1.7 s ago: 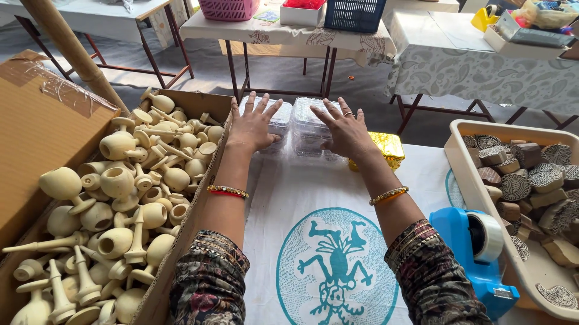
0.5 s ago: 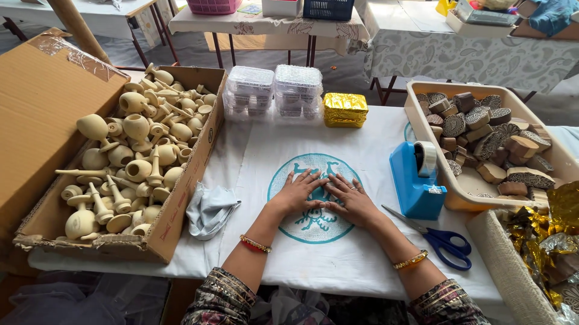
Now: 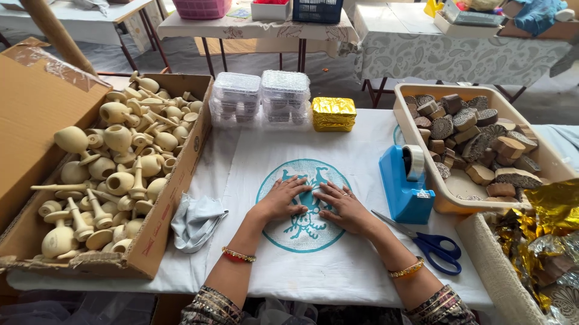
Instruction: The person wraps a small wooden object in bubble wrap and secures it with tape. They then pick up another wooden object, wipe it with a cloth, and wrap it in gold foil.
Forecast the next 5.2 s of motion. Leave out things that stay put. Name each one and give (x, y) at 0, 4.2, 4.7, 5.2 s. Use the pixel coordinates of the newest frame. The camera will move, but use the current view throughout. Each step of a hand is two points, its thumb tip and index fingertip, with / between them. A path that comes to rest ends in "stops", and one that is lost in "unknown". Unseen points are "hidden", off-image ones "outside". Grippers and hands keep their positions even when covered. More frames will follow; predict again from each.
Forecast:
small wooden goblet-shaped pot: (119, 140) (306, 165) stops
left hand: (308, 212)/(311, 187) (311, 184)/(313, 155) (301, 181)/(308, 153) (289, 157)/(295, 146)

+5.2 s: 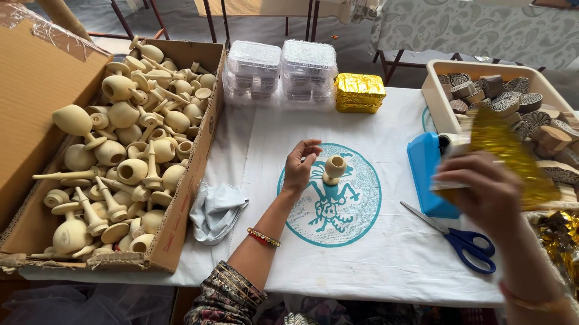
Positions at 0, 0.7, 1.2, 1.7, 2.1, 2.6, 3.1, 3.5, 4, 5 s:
small wooden goblet-shaped pot: (335, 168) (335, 168) (335, 168) (332, 173) (331, 176) (329, 180) (351, 154) (335, 170) (330, 165) hidden
gold and silver foil sheet: (499, 158) (318, 148) (311, 132) (321, 124) (288, 139) (291, 149) (322, 166) (319, 168) (307, 168) (292, 161)
light grey wiping cloth: (216, 212) (216, 212) (216, 212) (216, 212) (216, 212) (216, 212) (216, 212) (216, 212) (216, 212) (341, 170)
left hand: (314, 156)/(321, 143) (311, 152)/(306, 132) (299, 140)/(294, 135) (316, 167)/(321, 137) (276, 139)/(280, 137) (287, 157)/(284, 151) (312, 175)/(300, 156) (307, 164)/(290, 136) (250, 160)/(249, 148) (341, 153)/(333, 154)
right hand: (444, 181)/(446, 177) (346, 157)/(341, 132) (335, 153)/(340, 132) (321, 167)/(316, 147) (310, 173)/(310, 159) (323, 162)/(328, 163) (338, 152)/(352, 131) (325, 185)/(322, 160) (323, 181)/(321, 160) (323, 175)/(325, 165)

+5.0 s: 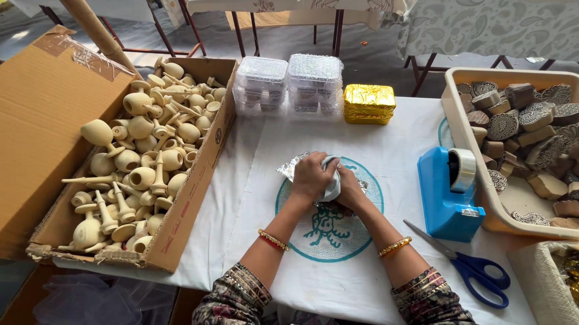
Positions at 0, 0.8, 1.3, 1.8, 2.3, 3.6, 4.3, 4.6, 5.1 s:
small wooden goblet-shaped pot: hidden hidden hidden hidden hidden hidden (326, 193) (313, 173) hidden
gold and silver foil sheet: (295, 169) (297, 179) (327, 180) (333, 179) (391, 143) (443, 116) (400, 150) (406, 157) (406, 157)
light grey wiping cloth: (331, 181) (329, 180) (313, 175) (313, 177) (320, 187) (312, 181) (313, 180) (301, 172) (311, 184)
blue-handled scissors: (464, 265) (464, 265) (464, 265) (464, 265) (451, 250) hidden (395, 183) (397, 179) (397, 179)
left hand: (336, 163)/(329, 163) (334, 166)/(327, 161) (309, 151)/(309, 157) (319, 154)/(319, 160) (339, 169)/(343, 167) (332, 163)/(335, 166) (325, 156)/(333, 159) (291, 149)/(301, 152) (321, 155)/(320, 164)
right hand: (325, 183)/(328, 173) (325, 185)/(326, 169) (324, 186)/(327, 179) (344, 181)/(342, 174) (436, 229)/(438, 223) (415, 122)/(430, 118) (383, 167)/(389, 153) (315, 183)/(317, 165) (325, 189)/(326, 178)

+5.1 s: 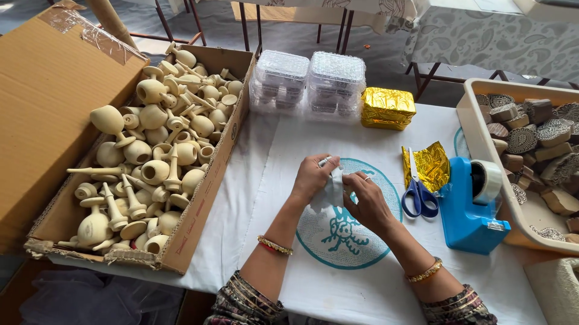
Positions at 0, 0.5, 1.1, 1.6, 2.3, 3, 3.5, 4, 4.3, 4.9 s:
small wooden goblet-shaped pot: hidden hidden (347, 167) (355, 177) (350, 175) (357, 169) (354, 175) (368, 170) (384, 168) (411, 168)
light grey wiping cloth: (329, 188) (340, 171) (321, 172) (331, 172) (330, 166) (347, 173) (345, 188) (311, 184) (294, 174) (294, 174)
pointed wooden spire lid: hidden hidden hidden hidden hidden hidden hidden hidden (199, 95) (267, 108)
left hand: (337, 157)/(334, 166) (341, 164)/(331, 156) (321, 159)/(335, 159) (331, 156)/(336, 158) (318, 153)/(328, 152) (337, 165)/(338, 160) (346, 176)/(351, 167) (302, 157)/(304, 142) (198, 105)/(191, 96) (262, 116)/(260, 111)
right hand: (340, 193)/(342, 182) (345, 188)/(351, 177) (339, 187)/(348, 175) (343, 191)/(348, 181) (341, 190)/(349, 172) (344, 188)/(349, 161) (348, 186)/(367, 157) (353, 173)/(360, 154) (350, 172)/(365, 154) (357, 169)/(374, 152)

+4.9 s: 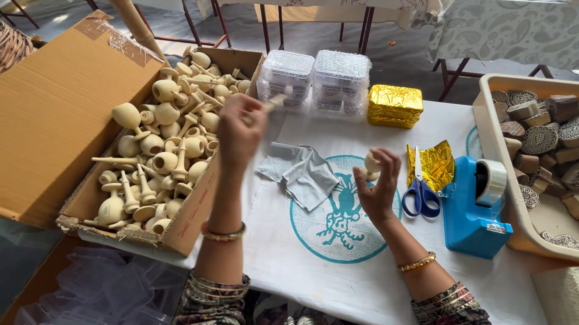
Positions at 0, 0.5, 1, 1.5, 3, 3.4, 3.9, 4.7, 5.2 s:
small wooden goblet-shaped pot: (373, 164) (336, 164) stops
light grey wiping cloth: (299, 173) (299, 173) (323, 162) (339, 192) (337, 165) (319, 162) (321, 162) (323, 163) (327, 164)
pointed wooden spire lid: (265, 107) (365, 174) (350, 170) (346, 174) (347, 181) (336, 182) (332, 182) stops
left hand: (260, 115)/(259, 111) (346, 176)/(344, 168) (317, 158)/(312, 159) (337, 163)/(337, 171) (326, 160)/(332, 161) (307, 156)/(315, 150) (305, 157)/(311, 148) (307, 157)/(315, 149) (311, 156)/(318, 150)
right hand: (354, 168)/(371, 151) (362, 169)/(366, 154) (358, 169)/(359, 165) (346, 180)/(347, 171) (349, 176)/(356, 169) (325, 189)/(324, 180) (326, 191)/(333, 178) (329, 188)/(337, 191) (326, 192)/(333, 184)

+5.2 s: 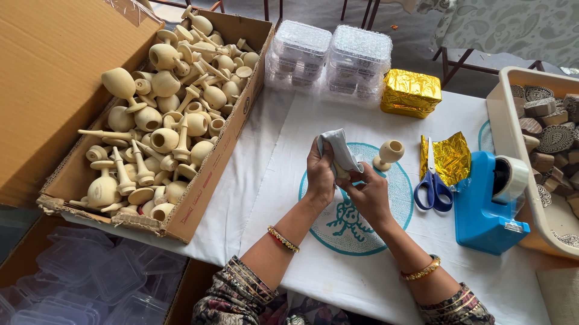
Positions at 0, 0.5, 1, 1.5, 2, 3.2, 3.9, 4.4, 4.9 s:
small wooden goblet-shaped pot: (390, 153) (390, 153) (390, 153) (390, 153) (390, 153) (372, 175) stops
light grey wiping cloth: (339, 151) (323, 135) (328, 162) stops
pointed wooden spire lid: (344, 173) (378, 146) (419, 136) (410, 136) (408, 135) (393, 152) (392, 153) (389, 156) (388, 157)
left hand: (324, 141)/(333, 135) (318, 141)/(318, 117) (362, 187)/(362, 166) (360, 190)/(363, 165) (360, 187)/(363, 164) (378, 185)/(380, 167) (375, 188)/(378, 166) stops
right hand: (338, 181)/(345, 172) (371, 160)/(365, 156) (409, 142)/(408, 137) (402, 143)/(401, 139) (398, 145)/(400, 141) (387, 162)/(380, 159) (382, 161)/(381, 155) (385, 164)/(380, 155) (384, 166)/(378, 160)

